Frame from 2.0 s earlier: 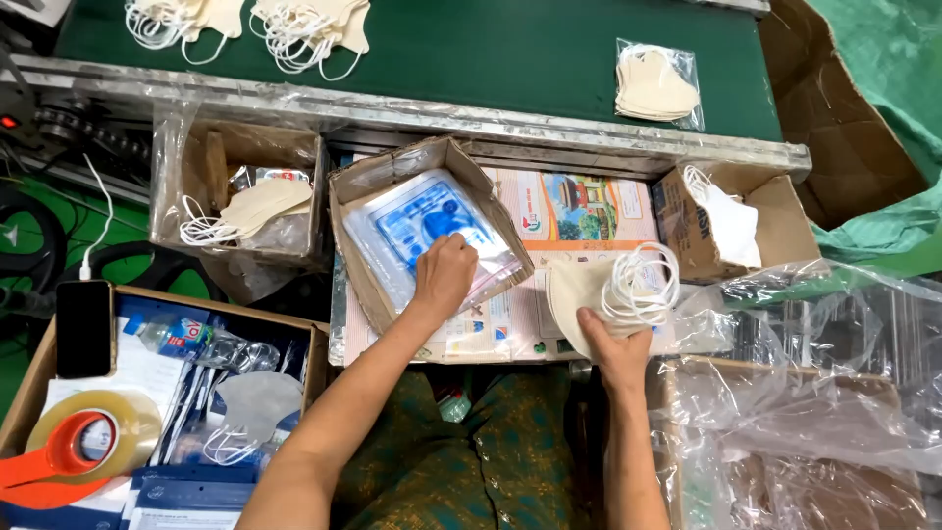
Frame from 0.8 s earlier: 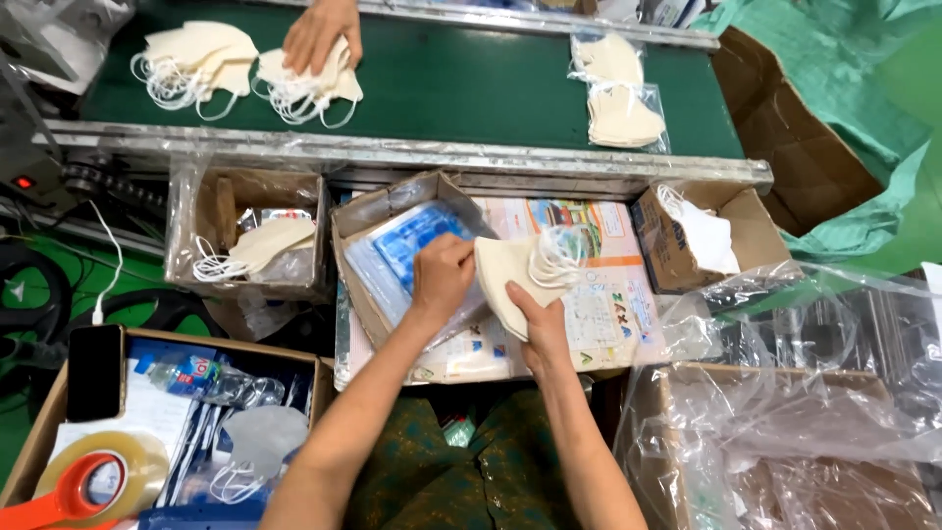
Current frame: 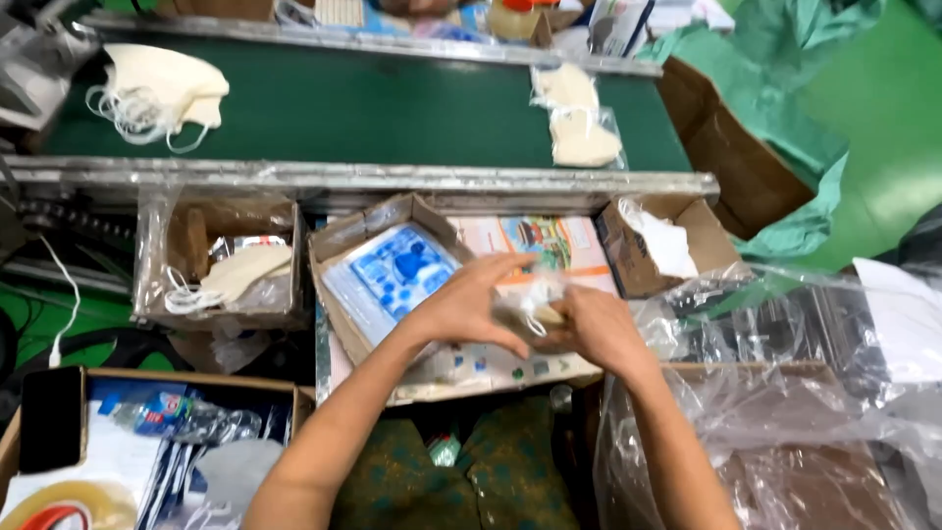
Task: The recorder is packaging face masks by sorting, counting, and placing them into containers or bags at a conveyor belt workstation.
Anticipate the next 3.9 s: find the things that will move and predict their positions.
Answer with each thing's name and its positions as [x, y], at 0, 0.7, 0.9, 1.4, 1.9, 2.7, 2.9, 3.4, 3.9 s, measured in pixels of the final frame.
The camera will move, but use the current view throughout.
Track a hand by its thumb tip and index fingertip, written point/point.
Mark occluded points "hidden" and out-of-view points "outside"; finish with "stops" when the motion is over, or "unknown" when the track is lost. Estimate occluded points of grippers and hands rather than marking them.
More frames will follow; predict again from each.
stack of cream face masks: [539, 314] [549, 348] [564, 347] [576, 361] [589, 346] [526, 306] [509, 234] [535, 123] [535, 123]
stack of cream face masks: [162, 88] [162, 88] [162, 88] [162, 88] [162, 88] [162, 88] [162, 88] [297, 83] [532, 255]
small clear plastic bag: [530, 306] [550, 340] [565, 338] [577, 350] [590, 338] [525, 298] [507, 226] [538, 122] [538, 122]
left hand: [523, 342]/[531, 254] [541, 330]/[552, 300] [552, 328]/[560, 280] [570, 354]/[578, 292] [580, 341]/[579, 288] [493, 263]/[480, 271] [435, 166]/[429, 140] [309, 115]/[299, 98] [511, 269]/[503, 248]
right hand: [541, 344]/[561, 325] [566, 323]/[566, 307] [586, 306]/[591, 288] [826, 373]/[828, 375] [701, 394]/[727, 346] [599, 292]/[602, 302] [557, 226]/[571, 223] [565, 243]/[566, 231] [532, 268]/[540, 228]

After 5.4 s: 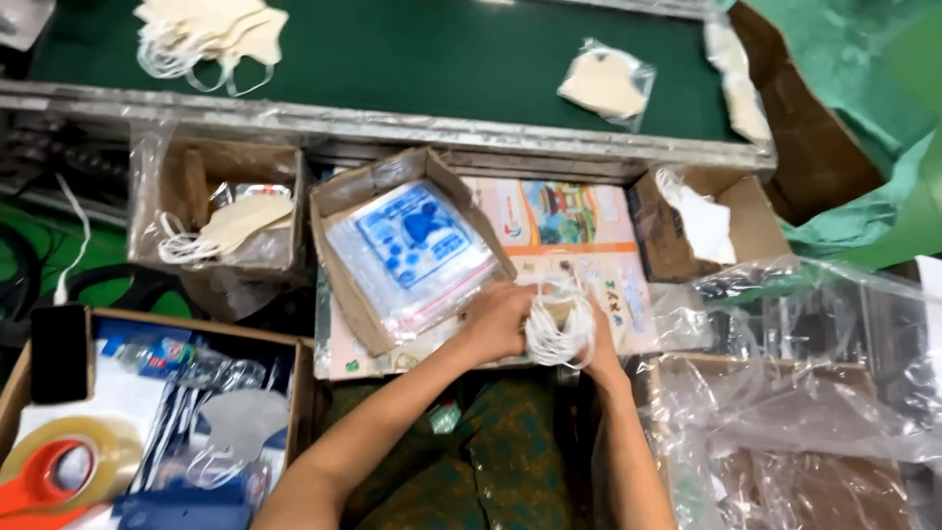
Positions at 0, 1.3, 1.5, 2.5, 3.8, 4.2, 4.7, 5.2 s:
stack of cream face masks: [556, 318] [547, 259] [531, 289] [553, 340] [581, 371] [593, 399] [568, 379] [593, 140]
small clear plastic bag: hidden [437, 244] [522, 284] [552, 327] [574, 361] [585, 390] [564, 373] [594, 134]
left hand: [536, 334]/[542, 271] [486, 262]/[488, 252] [512, 294]/[509, 230] [567, 328]/[581, 298] [587, 356]/[598, 294] [609, 379]/[633, 323] [525, 289]/[530, 300] [407, 92]/[384, 50]
right hand: [550, 315]/[581, 266] [533, 283]/[544, 263] [529, 293]/[539, 267] [578, 339]/[585, 325] [768, 495]/[769, 468] [667, 394]/[662, 353] [665, 344]/[645, 345] [607, 159]/[622, 148]

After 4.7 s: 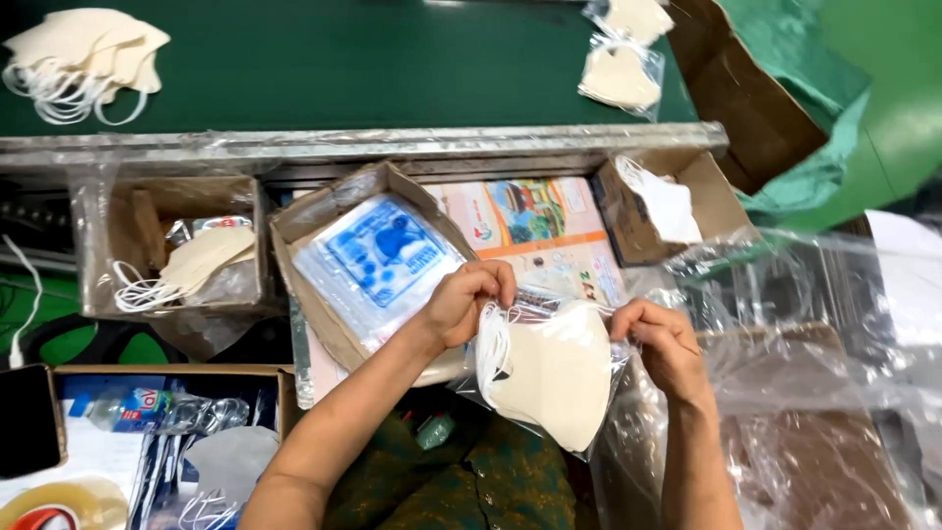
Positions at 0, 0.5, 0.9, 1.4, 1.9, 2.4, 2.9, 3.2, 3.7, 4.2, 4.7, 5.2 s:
stack of cream face masks: [549, 371] [535, 128] [563, 78] stops
stack of cream face masks: [85, 56] [85, 56] [188, 50] [490, 240] [556, 288] [535, 316] [541, 328] [530, 342] [553, 296] [499, 279] [532, 289] [563, 308]
small clear plastic bag: [545, 365] [533, 122] [566, 77] stops
small clear plastic bag: hidden hidden hidden hidden hidden hidden hidden hidden [377, 263] [388, 270] [527, 281] [554, 298]
left hand: [494, 290]/[500, 301] [350, 103]/[320, 61] [250, 89]/[209, 45] [489, 240]/[476, 193] [540, 355]/[538, 302] [524, 342]/[503, 271] [541, 347]/[499, 261] [527, 358]/[540, 318] [412, 269]/[415, 272] [430, 257]/[430, 252] [523, 292]/[529, 261] [555, 325]/[566, 285]
right hand: [636, 328]/[617, 331] [560, 151]/[574, 139] [520, 181]/[524, 160] [525, 236]/[525, 188] [573, 290]/[593, 264] [537, 323]/[538, 297] [528, 326]/[532, 295] [516, 326]/[520, 296] [536, 311]/[546, 288] [486, 291]/[492, 270] [556, 278]/[550, 253] [563, 324]/[583, 304]

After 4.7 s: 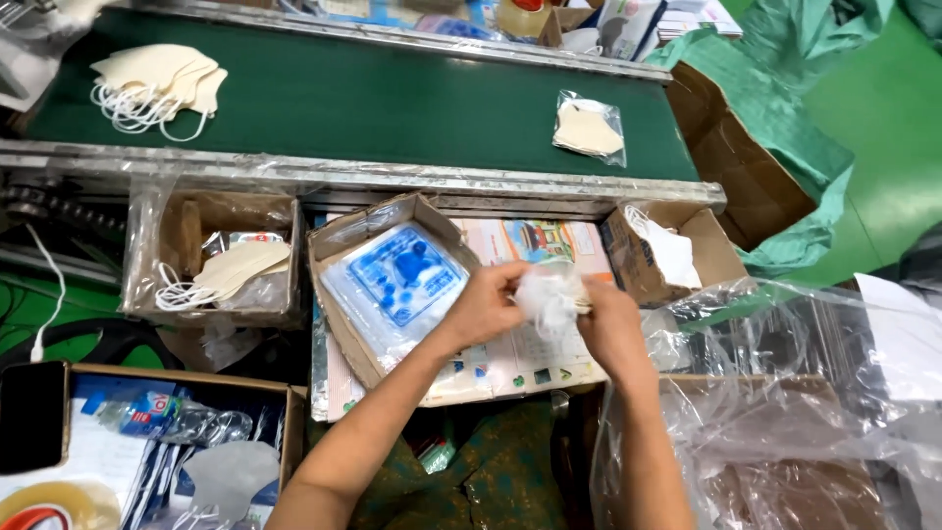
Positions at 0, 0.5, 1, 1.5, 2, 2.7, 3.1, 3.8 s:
stack of cream face masks: [553, 302] [580, 326] [569, 385] [589, 399] [612, 419] [595, 390] [569, 384] [635, 113]
small clear plastic bag: [545, 302] [571, 322] [569, 376] [586, 388] [611, 406] [593, 383] [565, 377] [638, 115]
left hand: [543, 308]/[550, 281] [571, 342]/[583, 306] [577, 361]/[590, 334] [585, 362]/[601, 306] [605, 392]/[624, 335] [582, 349]/[601, 314] [523, 306]/[539, 309] [364, 163]/[346, 135]
right hand: [575, 296]/[571, 273] [577, 343]/[597, 327] [583, 372]/[587, 355] [605, 312]/[611, 295] [883, 429]/[884, 434] [652, 376]/[637, 351] [648, 361]/[633, 347] [574, 204]/[575, 183]

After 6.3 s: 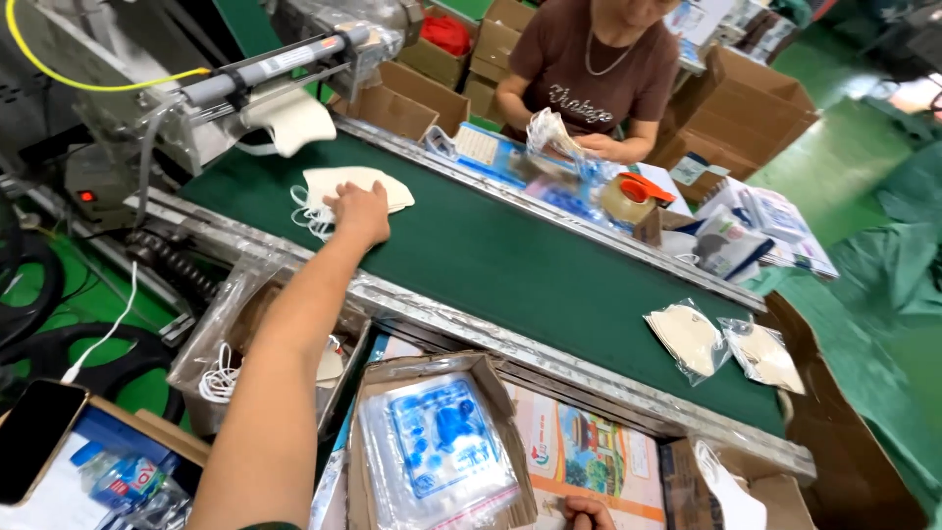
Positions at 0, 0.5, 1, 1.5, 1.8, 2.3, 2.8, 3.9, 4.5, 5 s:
stack of cream face masks: [355, 191] [602, 409] outside outside outside outside outside outside outside outside
small clear plastic bag: hidden hidden hidden hidden hidden hidden [438, 432] outside outside outside
left hand: [383, 225]/[378, 186] [560, 399]/[589, 386] outside/[553, 503] outside outside/[581, 516] outside [484, 432]/[480, 432] outside/[589, 528] outside outside
right hand: [582, 503]/[574, 501] [622, 434]/[674, 382] outside outside outside outside outside outside outside outside

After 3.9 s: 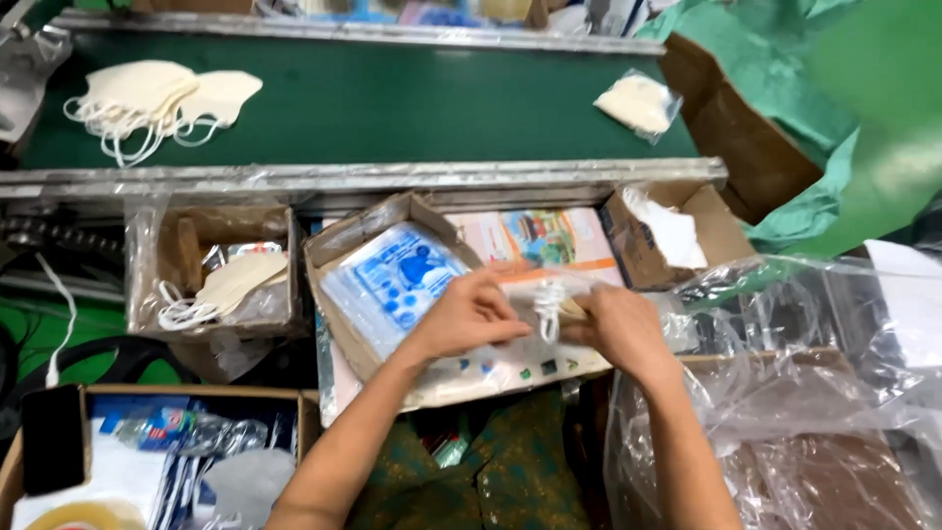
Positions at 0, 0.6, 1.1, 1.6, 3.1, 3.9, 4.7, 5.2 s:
stack of cream face masks: [561, 309] [566, 337] [575, 361] [583, 385] [509, 321] [550, 141] [550, 141] hidden
small clear plastic bag: [545, 306] [564, 328] [573, 351] [584, 374] [507, 314] [556, 142] [556, 142] hidden
left hand: [527, 328]/[536, 278] [565, 326]/[573, 296] [570, 333]/[581, 282] [580, 366]/[595, 306] [460, 270]/[449, 246] [387, 339]/[376, 321] [375, 377]/[362, 361] [370, 369]/[357, 349]
right hand: [561, 331]/[571, 314] [583, 338]/[587, 317] [611, 303]/[616, 287] [814, 358]/[823, 358] [556, 286]/[577, 287] [517, 289]/[516, 282] [529, 297]/[522, 286] [529, 289]/[520, 280]

